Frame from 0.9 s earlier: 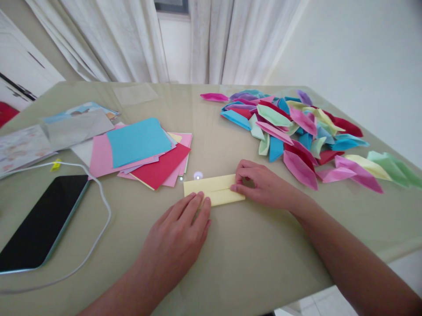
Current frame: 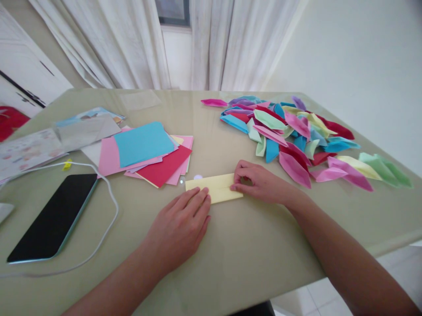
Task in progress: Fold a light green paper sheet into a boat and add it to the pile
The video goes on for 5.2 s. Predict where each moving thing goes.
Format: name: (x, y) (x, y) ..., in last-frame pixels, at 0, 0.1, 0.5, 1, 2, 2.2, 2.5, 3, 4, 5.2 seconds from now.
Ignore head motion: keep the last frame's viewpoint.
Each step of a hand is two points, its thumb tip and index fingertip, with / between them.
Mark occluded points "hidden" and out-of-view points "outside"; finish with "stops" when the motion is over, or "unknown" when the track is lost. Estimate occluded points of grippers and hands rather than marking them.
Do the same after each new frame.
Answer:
pale yellow-green paper sheet: (214, 189) (214, 189) (214, 189) (212, 188) (206, 184) (203, 199) (198, 199) (201, 210) (219, 180) (194, 158)
left hand: (209, 214)/(212, 198) (209, 214)/(212, 198) (208, 215)/(212, 199) (207, 216)/(212, 197) (197, 184)/(197, 187) (203, 191)/(203, 189) (195, 188)/(199, 182) (203, 198)/(207, 189) (216, 203)/(219, 206) (155, 157)/(161, 160)
right hand: (231, 187)/(238, 189) (231, 187)/(237, 189) (233, 176)/(236, 176) (222, 248)/(221, 198) (209, 169)/(212, 156) (203, 179)/(206, 163) (204, 178)/(205, 170) (208, 183)/(203, 164) (230, 144)/(228, 150) (220, 153)/(222, 153)

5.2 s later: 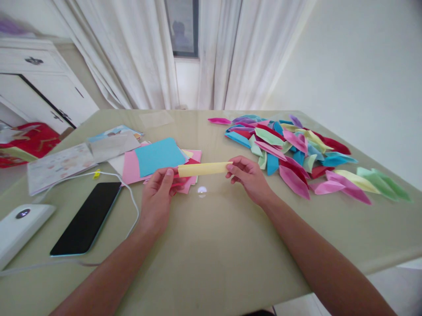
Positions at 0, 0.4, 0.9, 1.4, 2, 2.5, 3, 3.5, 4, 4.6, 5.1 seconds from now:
pale yellow-green paper sheet: (204, 169) (204, 168) (208, 173) (212, 177) (214, 180) (207, 182) (203, 187) (200, 188) (200, 185) (201, 184) (203, 185)
left hand: (174, 168)/(177, 171) (179, 171)/(177, 172) (189, 180)/(185, 168) (200, 188)/(197, 181) (203, 193)/(203, 191) (200, 193)/(196, 169) (211, 213)/(216, 196) (203, 208)/(212, 208) (205, 207)/(210, 207) (206, 206)/(205, 208) (206, 204)/(203, 207)
right hand: (226, 166)/(228, 166) (228, 164)/(225, 165) (228, 161)/(227, 164) (227, 165)/(228, 161) (228, 164)/(230, 162) (222, 171)/(223, 163) (221, 176)/(220, 169) (222, 180)/(216, 181) (219, 196)/(216, 198) (215, 207)/(215, 207) (221, 212)/(213, 209)

